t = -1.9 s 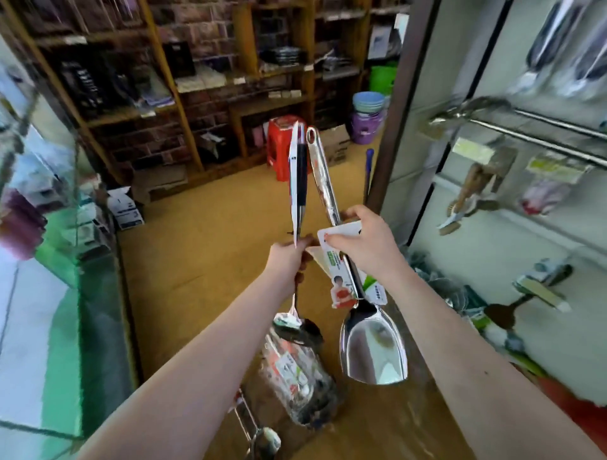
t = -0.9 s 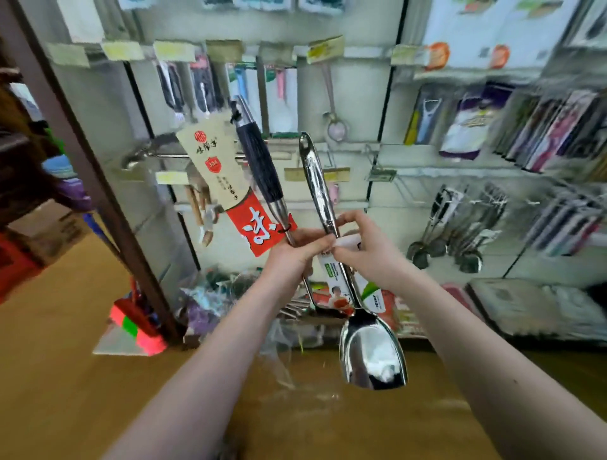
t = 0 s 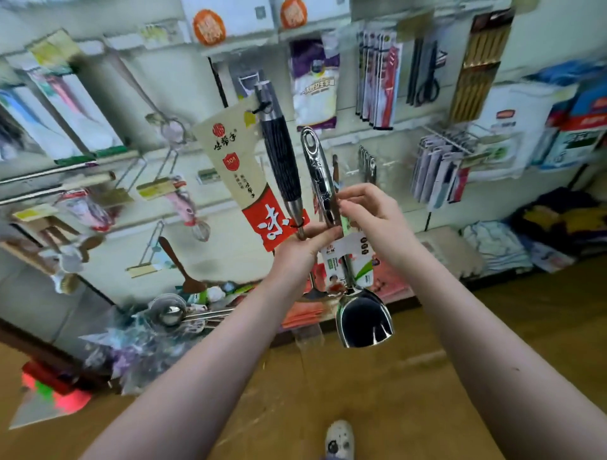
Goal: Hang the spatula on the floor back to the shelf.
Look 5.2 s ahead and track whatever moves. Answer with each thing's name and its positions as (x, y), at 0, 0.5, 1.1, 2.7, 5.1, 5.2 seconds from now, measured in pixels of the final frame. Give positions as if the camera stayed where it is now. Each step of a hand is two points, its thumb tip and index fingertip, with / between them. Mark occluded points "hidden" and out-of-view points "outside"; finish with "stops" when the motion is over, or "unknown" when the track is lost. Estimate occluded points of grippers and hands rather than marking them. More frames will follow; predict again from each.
all-steel spatula with white label: (344, 256) (363, 195) (385, 190) (383, 236) (370, 222) (370, 222)
black-handled spatula with red and beige tag: (299, 226) (325, 160) (340, 154) (364, 191) (364, 180) (366, 181)
left hand: (340, 231)/(340, 231) (360, 161)/(357, 160) (351, 147)/(361, 149) (370, 185)/(373, 198) (369, 173)/(366, 180) (372, 172)/(372, 184)
right hand: (340, 200)/(334, 196) (343, 126)/(341, 128) (383, 125)/(379, 126) (380, 184)/(375, 183) unknown

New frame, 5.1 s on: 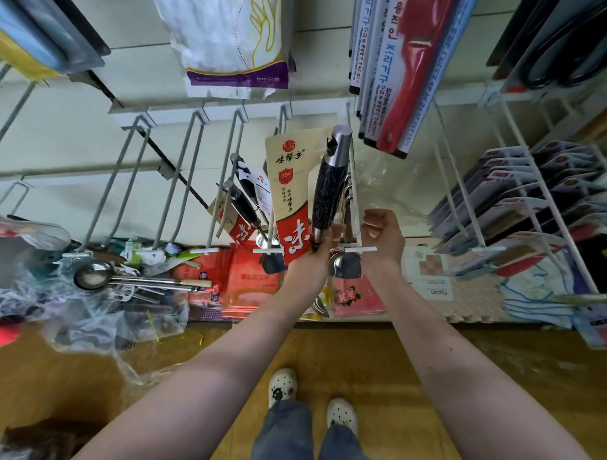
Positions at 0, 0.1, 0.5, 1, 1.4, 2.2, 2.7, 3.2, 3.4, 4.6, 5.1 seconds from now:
black-handled spatula with red and beige tag: (318, 237) (320, 242) (318, 264) (317, 267) (237, 294) (70, 367) (137, 334) (155, 347) (167, 357) (244, 310) (246, 300)
left hand: (330, 231)/(329, 230) (334, 235)/(338, 241) (338, 259)/(351, 276) (340, 296)/(349, 302) (231, 358)/(242, 326) unknown

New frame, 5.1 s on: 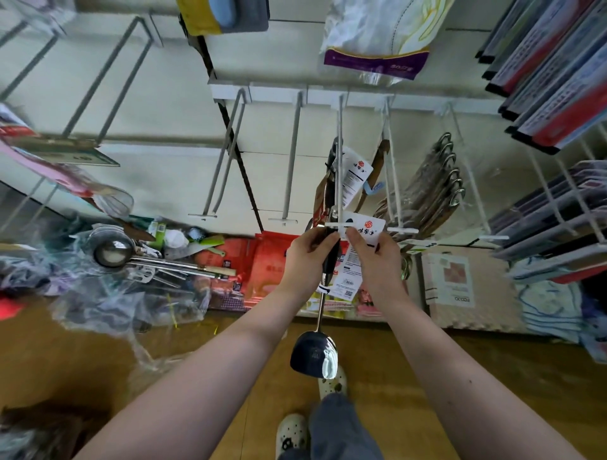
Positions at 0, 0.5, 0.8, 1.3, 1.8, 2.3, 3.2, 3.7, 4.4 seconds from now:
black-handled spatula with red and beige tag: (325, 285) (329, 253) (334, 232) (334, 215) stops
left hand: (335, 232)/(341, 236) (335, 205)/(337, 205) (335, 200)/(328, 197) (337, 190)/(328, 184) (315, 217)/(309, 210) (45, 339)/(48, 327) unknown
right hand: (347, 227)/(349, 232) (346, 201)/(358, 196) (348, 193)/(360, 189) (347, 188)/(362, 183) (334, 224)/(348, 213) (89, 323)/(114, 308) unknown

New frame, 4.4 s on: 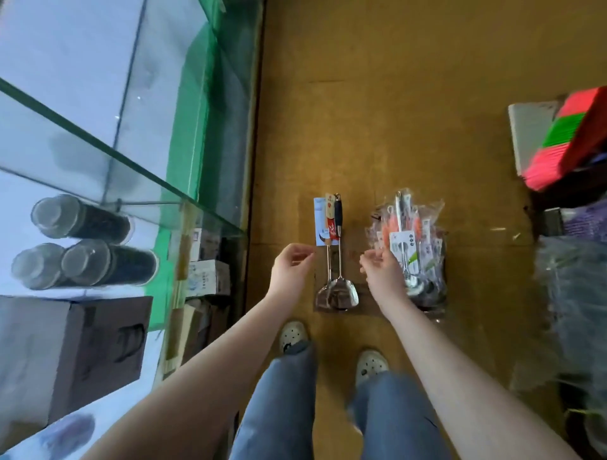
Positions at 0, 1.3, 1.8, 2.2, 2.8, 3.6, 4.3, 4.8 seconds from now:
second black-handled spatula with red and beige tag: (340, 251) (341, 252) (365, 239) (523, 192) hidden hidden hidden hidden
wooden-handled spatula with blue card: (328, 254) (328, 254) (344, 238) (462, 178) hidden hidden hidden hidden
left hand: (314, 252)/(316, 248) (333, 243)/(325, 243) (352, 231)/(351, 234) (496, 166)/(492, 178) unknown
right hand: (363, 253)/(364, 253) (339, 246)/(342, 241) (363, 236)/(363, 230) (516, 191)/(515, 175) unknown

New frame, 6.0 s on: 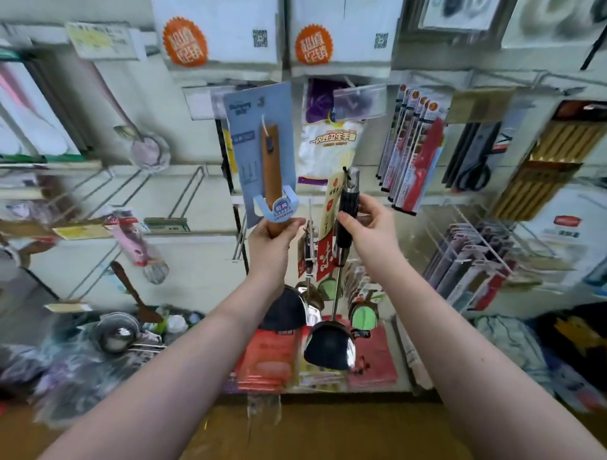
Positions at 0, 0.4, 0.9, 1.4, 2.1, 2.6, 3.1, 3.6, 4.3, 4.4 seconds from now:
second black-handled spatula with red and beige tag: (341, 266) (364, 274) (323, 288) (301, 310) (315, 301) (316, 292) (312, 278) (311, 265) stops
wooden-handled spatula with blue card: (277, 232) (302, 238) (287, 258) (275, 280) (286, 278) (289, 277) (291, 274) (286, 277) (322, 282) (331, 281)
left hand: (298, 222)/(300, 219) (315, 223)/(320, 216) (301, 250)/(303, 247) (287, 276)/(287, 277) (301, 271)/(294, 268) (298, 273)/(295, 270) (299, 272)/(297, 271) (295, 274)/(293, 275) (332, 280)/(332, 282) (341, 281)/(342, 280)
right hand: (339, 210)/(341, 194) (347, 233)/(347, 215) (310, 265)/(315, 247) (297, 293)/(298, 279) (310, 282)/(309, 273) (310, 278)/(308, 266) (311, 269)/(311, 254) (316, 263)/(315, 258) (344, 252)/(341, 246) (352, 243)/(354, 232)

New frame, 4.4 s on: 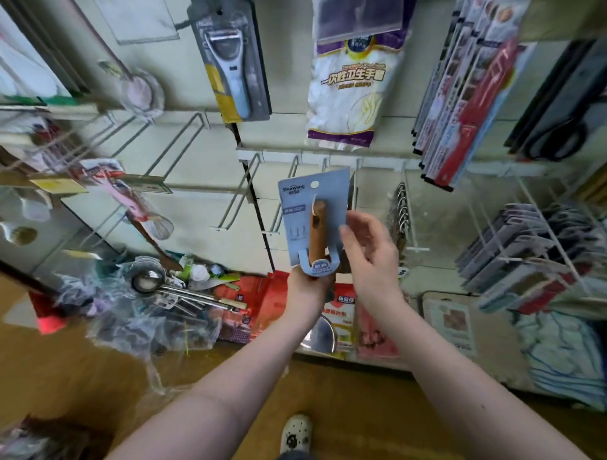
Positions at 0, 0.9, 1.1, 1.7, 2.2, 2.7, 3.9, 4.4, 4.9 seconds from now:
wooden-handled spatula with blue card: (318, 267) (403, 257) (401, 255) (368, 252) (333, 267) (321, 287) (348, 273) (349, 261) (349, 233)
left hand: (332, 269)/(330, 269) (384, 294)/(360, 284) (361, 243)/(355, 239) (348, 205)/(369, 195) (335, 226)/(347, 233) (319, 262)/(330, 265) (340, 255)/(346, 251) (341, 245)/(346, 242) (343, 219)/(351, 223)
right hand: (342, 226)/(344, 214) (406, 215)/(422, 197) (407, 210)/(418, 194) (375, 216)/(379, 200) (336, 238)/(343, 227) (326, 262)/(330, 255) (351, 255)/(351, 242) (352, 246)/(353, 235) (352, 227)/(352, 219)

